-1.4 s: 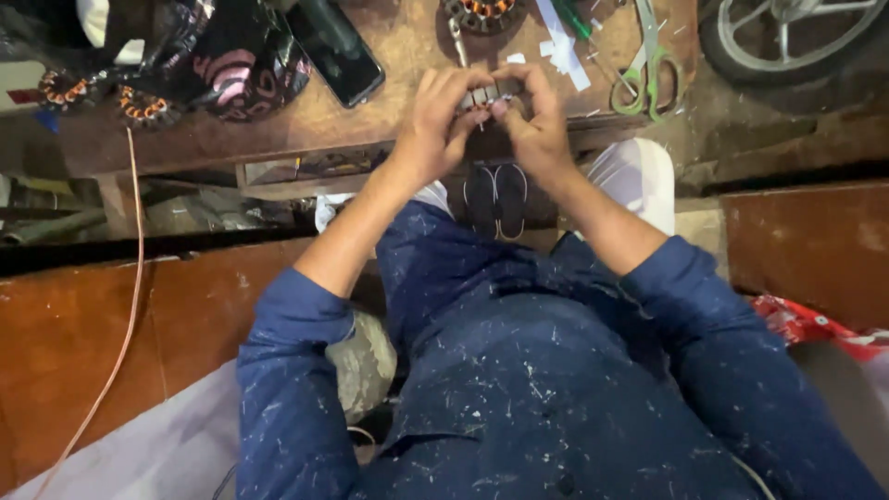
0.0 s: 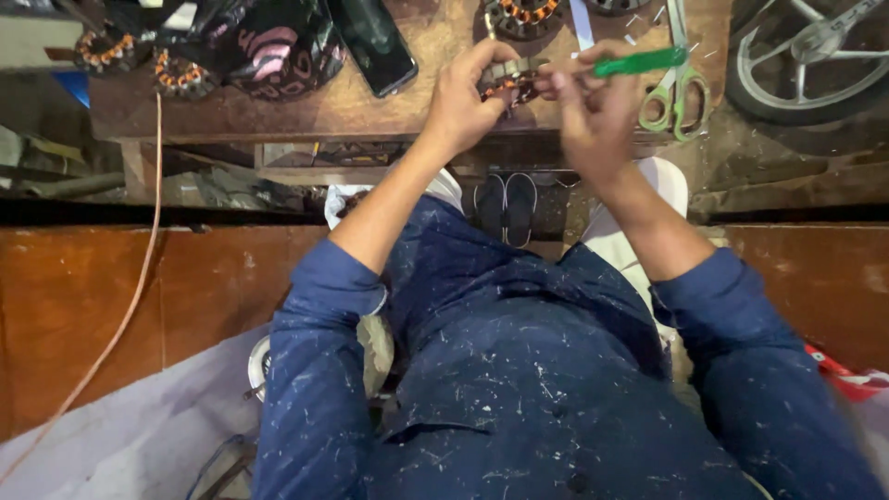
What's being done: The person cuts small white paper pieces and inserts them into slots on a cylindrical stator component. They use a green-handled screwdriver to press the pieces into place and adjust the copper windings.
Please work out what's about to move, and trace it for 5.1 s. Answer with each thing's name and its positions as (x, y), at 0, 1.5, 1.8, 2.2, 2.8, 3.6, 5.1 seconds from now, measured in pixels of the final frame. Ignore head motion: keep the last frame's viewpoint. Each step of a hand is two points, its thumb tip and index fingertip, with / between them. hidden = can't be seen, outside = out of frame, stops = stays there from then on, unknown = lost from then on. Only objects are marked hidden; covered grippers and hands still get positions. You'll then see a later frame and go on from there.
copper-wound stator with shaft: (508, 81) (496, 90) (500, 85) (507, 88) (510, 83) (508, 91) (520, 94)
green-handled screwdriver: (604, 68) (633, 94) stops
small white paper piece: hidden (544, 70) (571, 69) (528, 92) (521, 88) hidden hidden
left hand: (504, 92)/(508, 63) (493, 101)/(492, 72) (497, 97)/(498, 67) (509, 98)/(508, 70) (509, 93)/(507, 73) (515, 106)/(515, 72) (515, 116)/(523, 79)
right hand: (559, 77)/(581, 55) (547, 69)/(559, 61) (579, 68)/(577, 51) (540, 104)/(539, 95) (536, 101)/(531, 89) (528, 102)/(525, 88) (528, 108)/(535, 80)

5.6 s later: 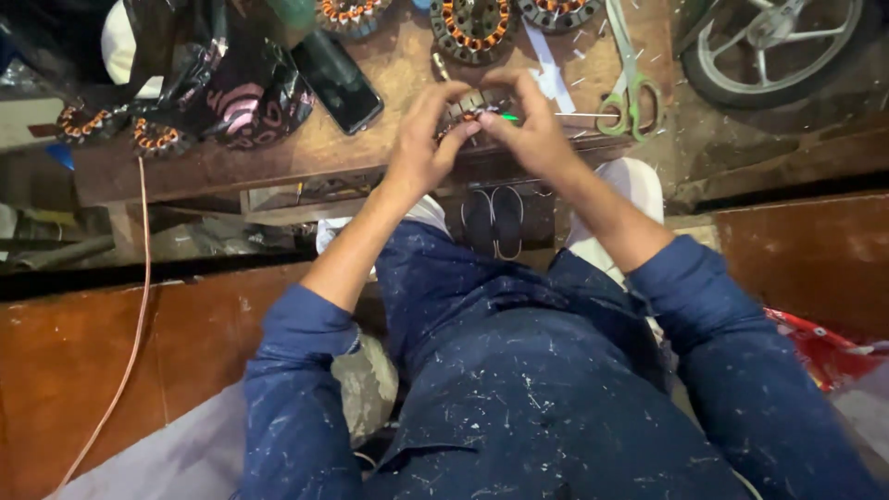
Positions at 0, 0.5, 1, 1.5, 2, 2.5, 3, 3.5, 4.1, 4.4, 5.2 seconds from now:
copper-wound stator with shaft: (478, 110) (468, 102) (467, 108) (467, 104) (462, 101) (468, 100) (469, 105) (470, 106) (462, 113) (475, 108) (440, 122)
green-handled screwdriver: (558, 117) (540, 79) (510, 62) (543, 118) (568, 59) (590, 6) (601, 77) (588, 49) (476, 110) (533, 49) (549, 54)
left hand: (472, 129)/(462, 89) (464, 114)/(458, 81) (464, 117)/(464, 94) (463, 113)/(463, 88) (459, 109)/(450, 88) (463, 110)/(458, 86) (464, 116)/(458, 92) (468, 122)/(469, 88) (470, 118)/(472, 91) (469, 117)/(474, 90) (442, 133)/(434, 107)
right hand: (489, 118)/(496, 78) (571, 94)/(577, 84) (498, 87)/(515, 60) (507, 92)/(516, 67) (512, 55)/(508, 32) (583, 28)/outside (594, 84)/(610, 65) (534, 88)/(552, 65) (483, 114)/(489, 106) (495, 87)/(503, 76) (530, 99)/(528, 79)

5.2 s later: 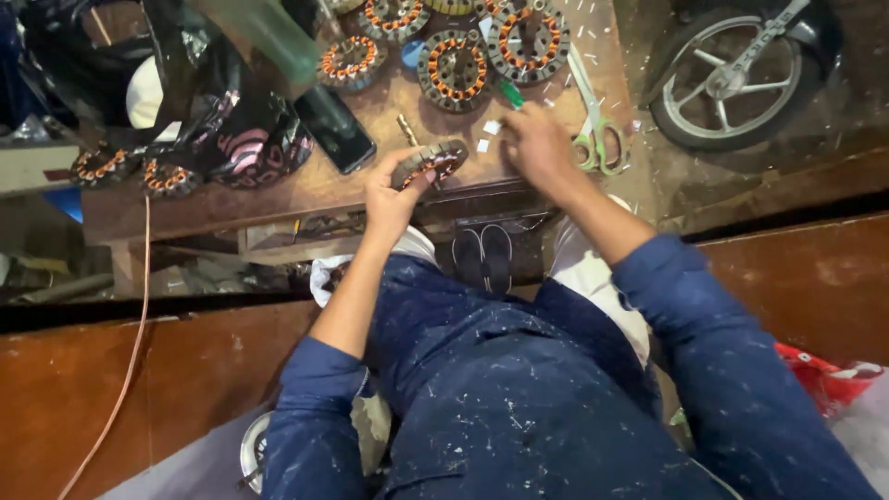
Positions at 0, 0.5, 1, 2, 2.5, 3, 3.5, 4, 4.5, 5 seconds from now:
copper-wound stator with shaft: (429, 164) (449, 152) (452, 152) (455, 155) (440, 169) (420, 164) (453, 154) stops
green-handled screwdriver: (515, 99) (515, 99) (515, 99) (515, 99) (515, 99) (482, 117) (504, 121) (494, 167) (522, 119) (503, 121)
small white paper piece: hidden (507, 117) (466, 156) (460, 154) hidden hidden hidden hidden hidden hidden
left hand: (431, 173)/(424, 150) (448, 161)/(447, 135) (455, 164)/(451, 142) (456, 160)/(452, 144) (456, 192)/(422, 119) (417, 166)/(407, 149) (451, 165)/(448, 138) (464, 163)/(459, 136) stops
right hand: (511, 141)/(508, 124) (512, 124)/(509, 107) (479, 168)/(474, 162) (480, 166)/(472, 156) (483, 134)/(479, 119) (511, 135)/(505, 125) (487, 132)/(505, 105) (482, 151)/(495, 141) (497, 128)/(507, 119) (497, 129)/(506, 121)

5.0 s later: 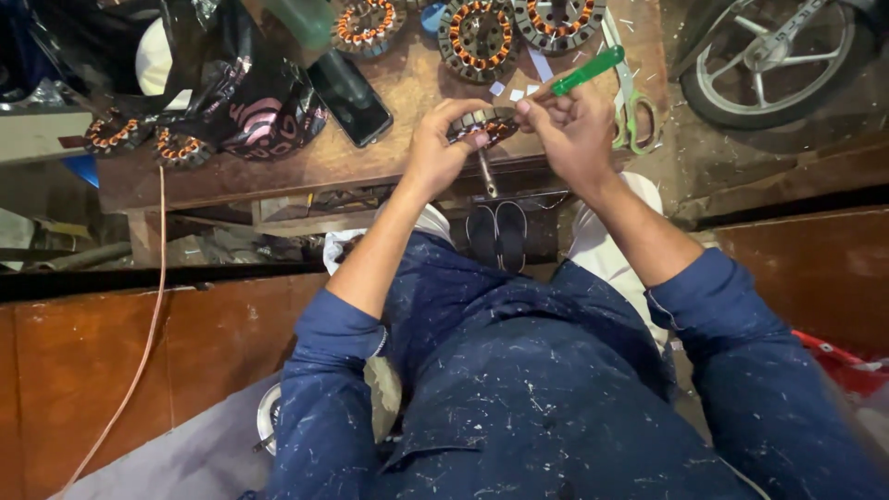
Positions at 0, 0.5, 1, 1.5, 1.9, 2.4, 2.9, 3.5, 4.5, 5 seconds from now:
copper-wound stator with shaft: (483, 126) (488, 123) (475, 125) (472, 128) (478, 127) (479, 132) (485, 127) (496, 153) (492, 121) (486, 131)
green-handled screwdriver: (558, 87) (582, 92) (577, 72) (558, 72) stops
small white paper piece: hidden hidden hidden hidden (506, 126) (493, 137) (484, 137) hidden (500, 127) hidden
left hand: (487, 140)/(487, 108) (489, 138)/(492, 107) (475, 140)/(471, 109) (475, 137)/(459, 117) (481, 138)/(475, 110) (482, 142)/(481, 119) (482, 140)/(481, 117) (493, 166)/(490, 136) (486, 139)/(494, 111) (484, 142)/(487, 116)
right hand: (529, 103)/(539, 94) (527, 108)/(529, 103) (583, 94)/(576, 86) (545, 94)/(537, 71) (519, 134)/(519, 124) (514, 138)/(503, 132) (506, 144)/(497, 133) (515, 158)/(512, 119) (506, 135)/(510, 124) (509, 141)/(500, 135)

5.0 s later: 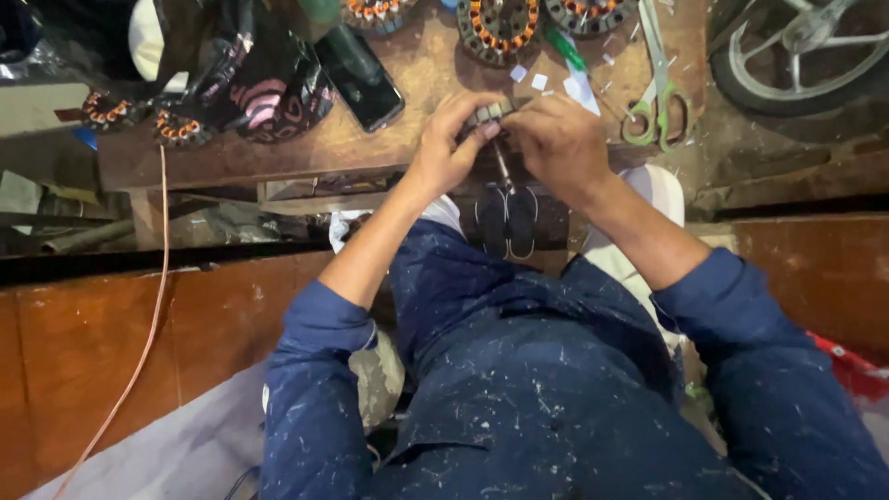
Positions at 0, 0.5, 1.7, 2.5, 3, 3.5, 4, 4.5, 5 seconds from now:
copper-wound stator with shaft: (492, 117) (502, 159) (485, 103) (449, 163) (434, 176) (434, 164) (442, 160) (440, 165) (453, 142)
green-handled screwdriver: (579, 65) (579, 65) (563, 57) (521, 240) (528, 239) (468, 295) (564, 170) (496, 281) (635, 155)
left hand: (489, 128)/(493, 100) (493, 172)/(494, 136) (487, 115)/(474, 87) (451, 185)/(420, 150) (441, 189)/(403, 161) (434, 178)/(407, 149) (440, 179)/(410, 151) (443, 175)/(410, 150) (454, 149)/(432, 126)
right hand: (516, 128)/(506, 122) (524, 164)/(515, 132) (552, 91)/(556, 86) (535, 180)/(589, 158) (541, 202)/(573, 186) (504, 252)/(494, 250) (538, 162)/(564, 152) (476, 251)/(481, 232) (572, 128)/(578, 119)

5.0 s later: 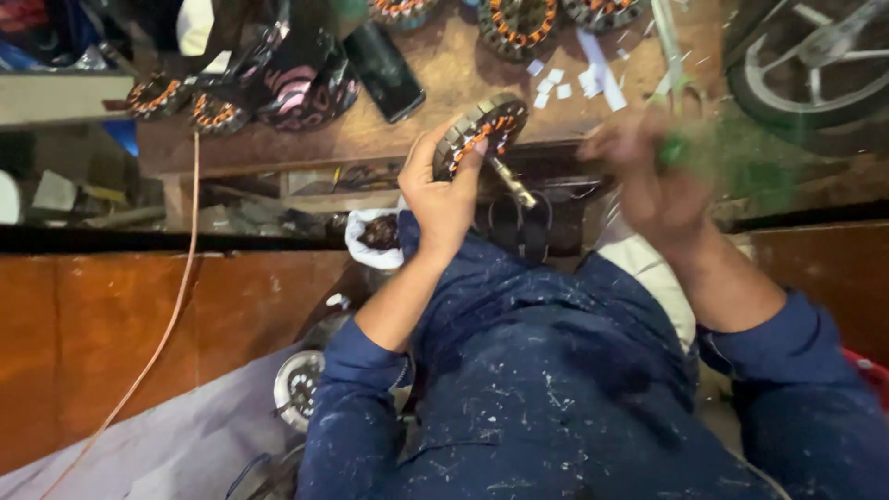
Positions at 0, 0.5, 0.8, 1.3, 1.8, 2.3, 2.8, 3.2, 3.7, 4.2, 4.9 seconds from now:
copper-wound stator with shaft: (481, 136) (510, 99) (507, 99) (512, 98) (516, 103) (515, 104) (517, 103) (530, 140) (520, 132) (517, 104) (515, 115)
green-handled screwdriver: (672, 149) (641, 37) (641, 37) (641, 37) (641, 37) (641, 37) (641, 37) hidden hidden hidden (631, 43)
small white paper piece: hidden hidden (566, 54) (531, 105) (526, 105) hidden hidden hidden hidden hidden hidden
left hand: (480, 143)/(460, 120) (504, 108)/(497, 82) (499, 110)/(500, 71) (508, 112)/(512, 84) (511, 112)/(511, 90) (514, 112)/(517, 87) (522, 122)/(524, 88) (519, 160)/(519, 119) (523, 143)/(512, 112) (519, 118)/(518, 89) (516, 118)/(514, 78)
right hand: (604, 122)/(611, 114) (581, 77)/(579, 67) (571, 59)/(576, 50) (540, 118)/(539, 106) (542, 117)/(537, 108) (541, 115)/(535, 108) (544, 120)/(534, 108) (555, 146)/(549, 114) (539, 139)/(545, 100) (539, 114)/(540, 103) (621, 58)/(634, 46)

